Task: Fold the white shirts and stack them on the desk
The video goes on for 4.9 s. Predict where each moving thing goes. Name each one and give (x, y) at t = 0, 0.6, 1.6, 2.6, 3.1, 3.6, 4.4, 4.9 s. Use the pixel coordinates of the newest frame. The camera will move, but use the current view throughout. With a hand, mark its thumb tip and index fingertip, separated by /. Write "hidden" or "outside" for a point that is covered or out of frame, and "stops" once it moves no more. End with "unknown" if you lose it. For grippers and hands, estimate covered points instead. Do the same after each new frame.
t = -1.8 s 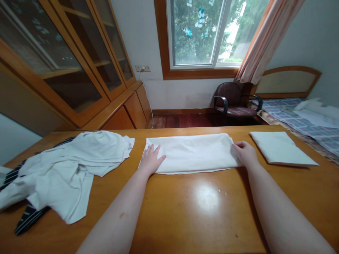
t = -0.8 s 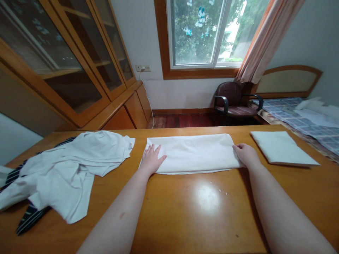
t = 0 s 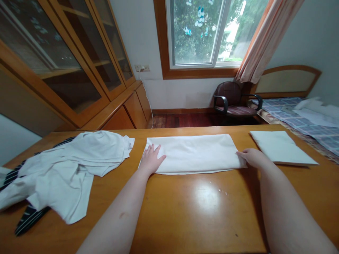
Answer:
white shirt: (191, 154) (191, 154) (191, 158) (191, 162) stops
right hand: (236, 152)/(242, 160) (234, 154)/(236, 155) (229, 144)/(230, 149) (230, 145)/(233, 146) (215, 149)/(221, 141) (217, 148)/(222, 139) (188, 152)/(192, 141) (213, 145)/(221, 138)

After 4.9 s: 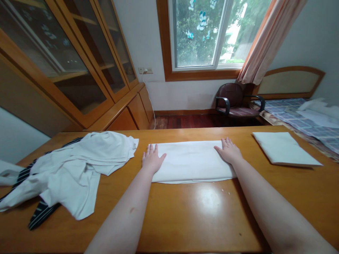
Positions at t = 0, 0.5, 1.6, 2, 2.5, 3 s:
left hand: (165, 153)/(156, 145) (195, 154)/(187, 143) (163, 153)/(155, 144) (160, 152)/(151, 145) (160, 152)/(152, 144) (147, 152)/(144, 149)

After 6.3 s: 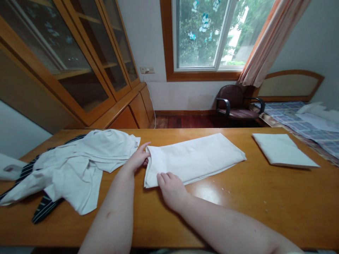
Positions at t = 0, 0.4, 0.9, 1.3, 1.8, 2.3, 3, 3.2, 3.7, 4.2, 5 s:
white shirt: (194, 159) (199, 158) (202, 162) (199, 163) (189, 165) (190, 158) (190, 154) stops
left hand: (152, 155)/(151, 144) (153, 155)/(154, 150) (164, 157)/(162, 154) (164, 164)/(163, 159) (163, 161)/(173, 163) (174, 159)/(177, 156) (175, 163)/(168, 148) (172, 162)/(167, 147) (173, 158)/(168, 151) (188, 169)/(189, 158) (183, 164)/(182, 153)
right hand: (163, 186)/(158, 177) (173, 179)/(170, 177) (185, 183)/(179, 174) (189, 171)/(191, 176) (194, 166)/(195, 172) (203, 155)/(203, 160) (203, 148)/(202, 154) (205, 149)/(208, 156) (204, 150)/(205, 152) (204, 149)/(205, 152) (194, 169)/(193, 156)

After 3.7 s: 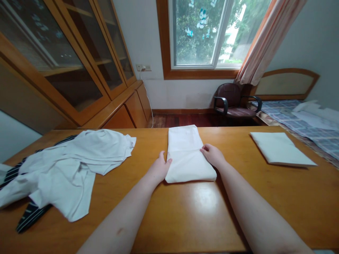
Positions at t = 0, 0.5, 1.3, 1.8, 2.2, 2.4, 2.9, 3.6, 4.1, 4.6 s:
left hand: (170, 159)/(165, 151) (186, 170)/(186, 158) (181, 165)/(179, 153) (170, 155)/(168, 159) (169, 154)/(168, 153) (169, 153)/(169, 153) (168, 156)/(170, 154) (186, 171)/(185, 157) (187, 174)/(182, 154) (182, 186)/(180, 155)
right hand: (202, 150)/(203, 152) (202, 149)/(203, 152) (192, 169)/(191, 157) (203, 153)/(205, 153) (204, 151)/(205, 155) (204, 150)/(205, 154) (203, 150)/(205, 154) (204, 150)/(204, 151) (195, 179)/(192, 154) (204, 185)/(200, 152)

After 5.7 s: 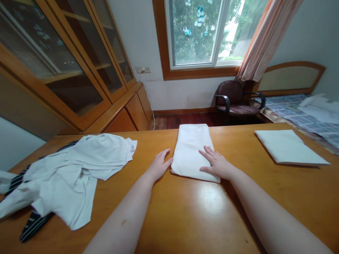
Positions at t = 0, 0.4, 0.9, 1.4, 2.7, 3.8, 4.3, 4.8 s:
white shirt: (194, 152) (199, 149) (198, 149) (193, 151) (191, 157) (193, 159) (189, 157) (188, 148)
left hand: (173, 161)/(173, 152) (177, 163)/(177, 161) (176, 161)/(173, 159) (174, 164)/(171, 164) (168, 157)/(173, 153) (176, 170)/(177, 153) (169, 161)/(172, 152) (172, 155)/(171, 154)
right hand: (200, 170)/(200, 151) (204, 158)/(204, 148) unknown

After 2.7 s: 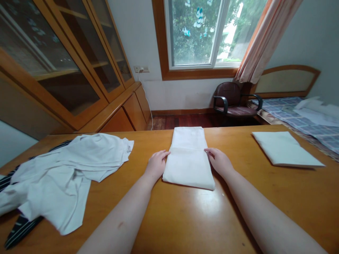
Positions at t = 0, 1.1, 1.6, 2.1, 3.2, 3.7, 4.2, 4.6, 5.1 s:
white shirt: (189, 158) (190, 160) (186, 158) (186, 149) (184, 155) (185, 160) stops
left hand: (165, 158)/(170, 153) (173, 171)/(175, 154) (166, 162)/(170, 153) (169, 156)/(168, 155) (166, 155)/(160, 146) (167, 161)/(165, 149) (186, 169)/(181, 151) (183, 165)/(175, 151) (180, 155)/(174, 145)
right hand: (209, 153)/(204, 151) (209, 155)/(204, 153) (204, 166)/(200, 156) unknown

